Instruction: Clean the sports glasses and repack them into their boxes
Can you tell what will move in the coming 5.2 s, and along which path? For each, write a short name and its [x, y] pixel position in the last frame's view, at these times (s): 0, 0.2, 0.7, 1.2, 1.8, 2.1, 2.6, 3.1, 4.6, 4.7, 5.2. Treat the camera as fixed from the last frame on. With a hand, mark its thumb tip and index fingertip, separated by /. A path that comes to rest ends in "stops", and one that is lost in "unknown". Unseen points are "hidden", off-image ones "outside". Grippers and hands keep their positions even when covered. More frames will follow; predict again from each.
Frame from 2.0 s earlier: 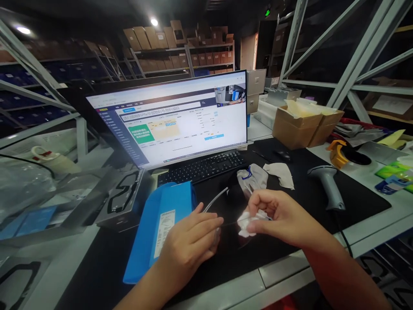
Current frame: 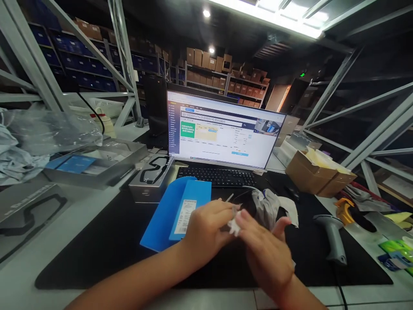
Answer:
clear sports glasses: [237, 211] [240, 212] [241, 219] [244, 222] [244, 221] [245, 221] [246, 222] [244, 221] [234, 205] [236, 202] [242, 205]
crumpled white wipe: [235, 225] [277, 203] [243, 223] [266, 210] [250, 221] [254, 216] [246, 237] [262, 263] [352, 233] stops
left hand: [235, 222]/[240, 222] [235, 221]/[240, 216] [239, 226]/[241, 221] [238, 231]/[240, 232] [238, 231]/[241, 231] [240, 232]/[244, 231] [239, 231]/[244, 232] [244, 237]/[245, 228] [232, 194]/[236, 199] [234, 210]/[235, 204] [217, 204]/[208, 195]
right hand: [247, 234]/[234, 231] [278, 213]/[281, 213] [249, 226]/[252, 218] [267, 214]/[266, 209] [258, 223]/[260, 214] [265, 217]/[262, 210] [252, 240]/[253, 233] [272, 263]/[269, 255] [255, 216]/[248, 214] [258, 217]/[251, 214] [267, 218]/[259, 215]

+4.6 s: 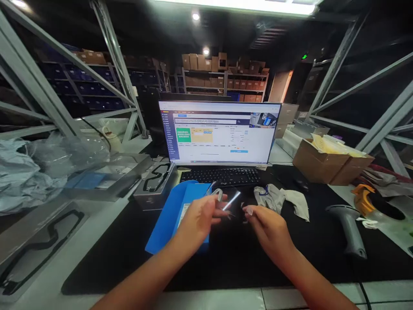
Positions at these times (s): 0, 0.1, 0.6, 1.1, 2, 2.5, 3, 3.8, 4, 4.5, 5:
clear sports glasses: [226, 205] [228, 202] [236, 204] [230, 218] [229, 223] [230, 228] [281, 180] [297, 173] [296, 172] [275, 184] [270, 183]
translucent protective strip: [297, 250] [297, 250] [297, 250] [297, 250] [297, 250] [297, 250] [297, 250] [297, 250] [289, 238] [241, 234] [221, 225]
left hand: [216, 195]/[229, 199] [219, 211]/[228, 204] [213, 205]/[205, 196] [215, 204]/[212, 192] [213, 205]/[212, 208] [218, 212]/[216, 214] [242, 221]/[238, 212] [268, 238]/[272, 239] [266, 236]/[268, 241] [223, 216]/[232, 212] [220, 218]/[214, 215]
right hand: [250, 214]/[243, 212] [253, 214]/[245, 212] [263, 215]/[253, 213] [262, 225]/[252, 222] [262, 225]/[252, 220] [268, 238]/[260, 232] [303, 191]/[299, 199] [322, 187]/[315, 194] [324, 188]/[316, 195] [296, 200]/[290, 204] [287, 204]/[283, 207]

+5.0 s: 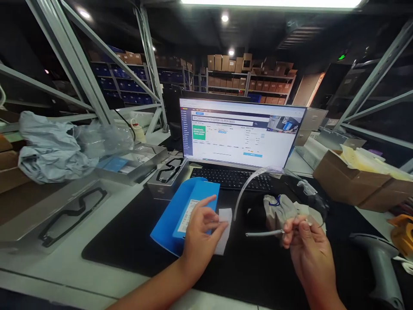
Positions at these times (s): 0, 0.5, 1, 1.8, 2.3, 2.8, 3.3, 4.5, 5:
clear sports glasses: [283, 194] [277, 194] [278, 195] [269, 206] [246, 228] [234, 238] [244, 226] [318, 194] [277, 201]
translucent protective strip: [223, 230] [210, 228] [218, 219] [200, 232] [187, 236] [263, 240] [300, 252] [363, 210] [292, 218]
grey pouch with blue drawstring: [281, 213] [281, 213] [281, 213] [281, 213] [281, 213] [281, 213] [281, 213] [258, 180] [194, 197]
left hand: [224, 221]/[218, 217] [222, 221]/[228, 221] [224, 223]/[228, 224] [218, 220]/[222, 217] [204, 218]/[211, 212] [218, 218]/[217, 220] [224, 220]/[217, 218] [250, 172]/[248, 172] [183, 192]/[190, 195]
right hand: [301, 221]/[295, 224] [300, 226]/[293, 230] [299, 229]/[292, 233] [288, 234]/[281, 239] [269, 243]/[261, 244] [270, 242]/[259, 238] [275, 233]/[266, 233] [353, 212]/[338, 208] [305, 213]/[297, 212]

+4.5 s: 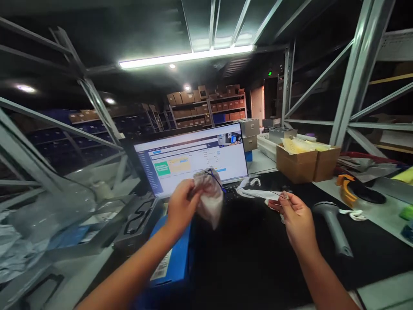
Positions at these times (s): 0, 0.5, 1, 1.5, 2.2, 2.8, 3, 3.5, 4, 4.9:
clear sports glasses: [258, 189] [236, 207] [229, 213] [229, 224] [227, 226] [216, 236] [211, 233] [185, 246] [183, 254] [161, 285]
translucent protective strip: [259, 195] [240, 214] [233, 219] [229, 232] [228, 236] [217, 243] [215, 243] [190, 252] [189, 260] [170, 276]
grey pouch with blue drawstring: [209, 196] [159, 236] [162, 236] [153, 239] [151, 240] [164, 250] [162, 253] [145, 260] [127, 272] [136, 279]
left hand: [203, 192]/[204, 192] [148, 236]/[157, 236] [160, 228]/[160, 215] [144, 259]/[155, 241] [145, 248]/[152, 250] [162, 247]/[163, 246] [158, 260]/[160, 250] [152, 250]/[152, 264] [146, 267]/[153, 274] [125, 282]/[131, 288]
right hand: [279, 194]/[276, 195] [254, 209]/[254, 210] [247, 216]/[250, 213] [244, 225]/[246, 222] [239, 227]/[243, 225] [234, 244]/[236, 237] [229, 247]/[232, 242] [204, 262]/[208, 255] [200, 272]/[201, 260] [183, 281]/[173, 277]

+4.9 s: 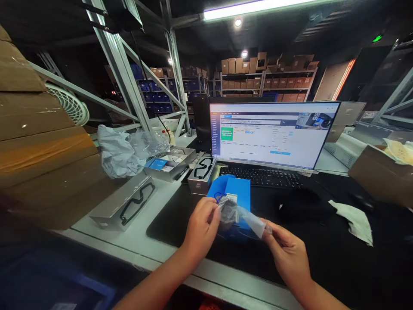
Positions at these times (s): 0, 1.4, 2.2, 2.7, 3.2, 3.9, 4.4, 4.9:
clear sports glasses: [244, 224] [250, 220] [247, 220] [244, 210] [236, 205] hidden hidden hidden
grey pouch with blue drawstring: [227, 211] [238, 215] [230, 195] [229, 198] [226, 197] [219, 195] [228, 197] [230, 200]
left hand: [217, 208]/[220, 215] [242, 200]/[255, 202] [225, 210]/[225, 219] [224, 209]/[224, 222] [222, 208]/[221, 220] [220, 207]/[221, 215] [226, 205]/[224, 211] [227, 213]/[235, 212]
right hand: [263, 231]/[257, 223] [270, 225]/[259, 219] [260, 233]/[254, 233] [259, 213]/[253, 215] [243, 205]/[242, 209] [232, 201]/[232, 201] [243, 214]/[244, 219] [255, 220]/[251, 205]

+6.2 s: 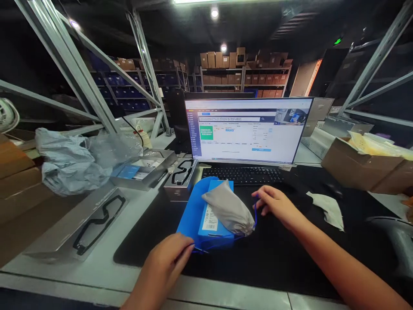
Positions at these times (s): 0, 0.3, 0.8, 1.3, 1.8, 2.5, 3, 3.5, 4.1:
grey pouch with blue drawstring: [229, 209] [226, 204] [230, 209] [324, 168] [365, 193] [276, 227] [287, 227] [297, 235] [281, 223]
black zippered glasses case: [284, 200] [284, 200] [284, 200] [284, 200] [283, 206] [278, 226] [286, 229] [300, 235] [295, 229]
left hand: [191, 245]/[195, 246] [198, 201]/[200, 205] [227, 186]/[230, 188] [277, 234]/[287, 221] [276, 223]/[284, 227] [267, 246]/[275, 237] [268, 243]/[271, 229] [279, 246]/[288, 219] [278, 238]/[278, 211]
right hand: [255, 190]/[255, 197] [234, 188]/[231, 192] [227, 204]/[225, 198] [326, 177]/[338, 176] [357, 197]/[372, 176] [286, 232]/[269, 218] [308, 242]/[301, 230] [305, 255]/[301, 248] [319, 249]/[309, 229]

